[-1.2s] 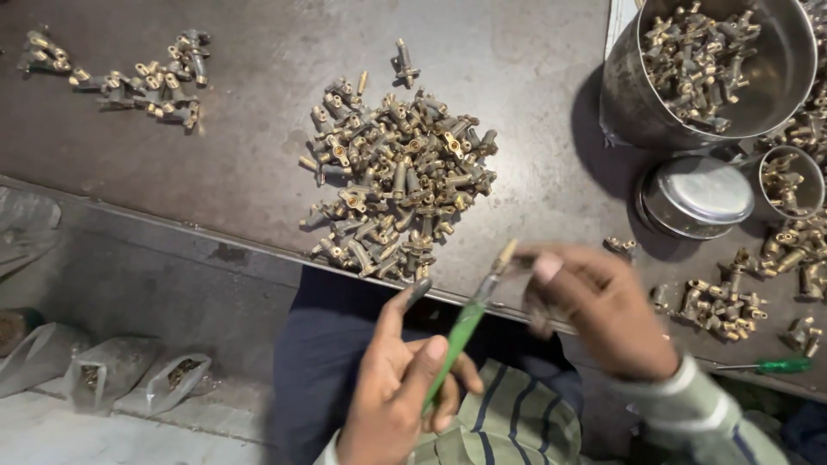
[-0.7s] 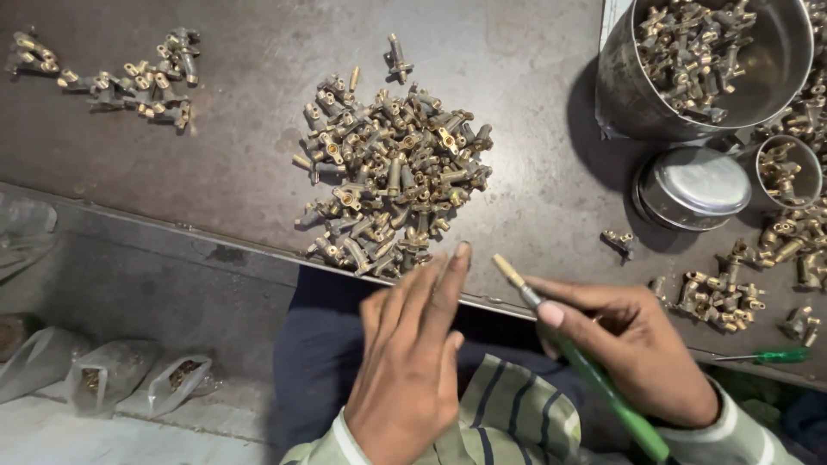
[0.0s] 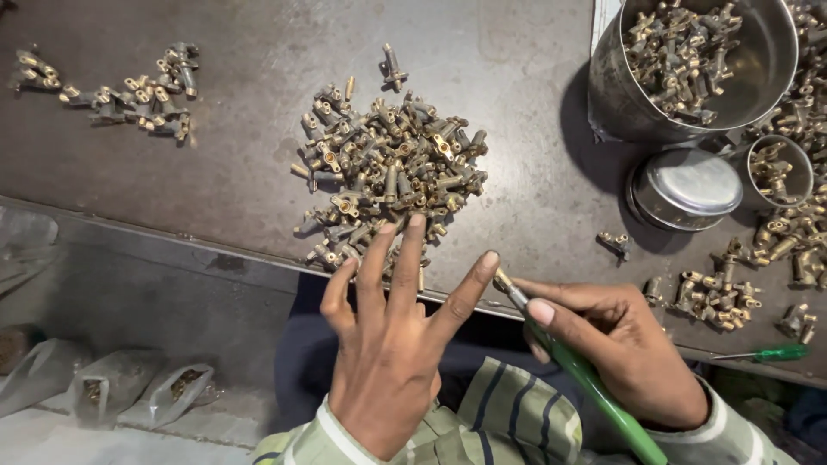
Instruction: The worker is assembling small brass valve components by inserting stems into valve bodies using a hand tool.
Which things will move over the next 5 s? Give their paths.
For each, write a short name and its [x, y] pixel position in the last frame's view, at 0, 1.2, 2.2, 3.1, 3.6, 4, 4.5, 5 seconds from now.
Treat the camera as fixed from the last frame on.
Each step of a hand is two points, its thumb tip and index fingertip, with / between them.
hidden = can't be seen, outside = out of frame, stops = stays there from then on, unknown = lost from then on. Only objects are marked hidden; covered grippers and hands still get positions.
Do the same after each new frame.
green-handled hand tool: [584, 382] [451, 306] [447, 307] [452, 310] [453, 330] [445, 317] [447, 316] [467, 339]
small brass stem: [501, 279] [522, 257] hidden hidden hidden hidden hidden hidden
flanged brass valve body: hidden [544, 235] [524, 253] [520, 266] [536, 271] [521, 259] [537, 262] [534, 262]
left hand: [412, 316]/[489, 256] [429, 323]/[424, 299] [418, 325]/[413, 295] [428, 324]/[431, 306] [440, 338]/[424, 305] [431, 330]/[416, 301] [437, 328]/[421, 297] [444, 345]/[445, 321]
right hand: [540, 311]/[508, 281] [575, 213]/[543, 206] [550, 245]/[530, 231] [546, 260]/[529, 251] [579, 245]/[537, 230] [548, 247]/[529, 234] [574, 241]/[546, 222] [555, 260]/[534, 247]

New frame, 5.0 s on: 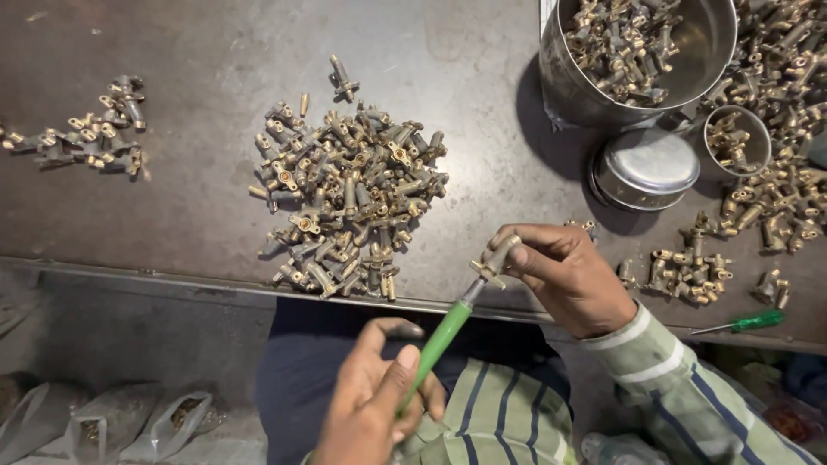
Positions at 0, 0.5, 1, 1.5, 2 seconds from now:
green-handled hand tool: [437, 345] [435, 324] [434, 334] [542, 244] [424, 311]
flanged brass valve body: [496, 260] [499, 252] [499, 264] [617, 177] hidden
flanged brass valve body: [583, 229] [583, 229] [583, 229] [550, 237] [520, 245]
left hand: [413, 353]/[415, 329] [420, 332]/[402, 291] [422, 341]/[413, 300] [518, 276]/[512, 211] [427, 330]/[403, 275]
right hand: [516, 255]/[495, 245] [525, 244]/[505, 234] [524, 256]/[504, 244] [585, 228]/[553, 235] [532, 234]/[516, 235]

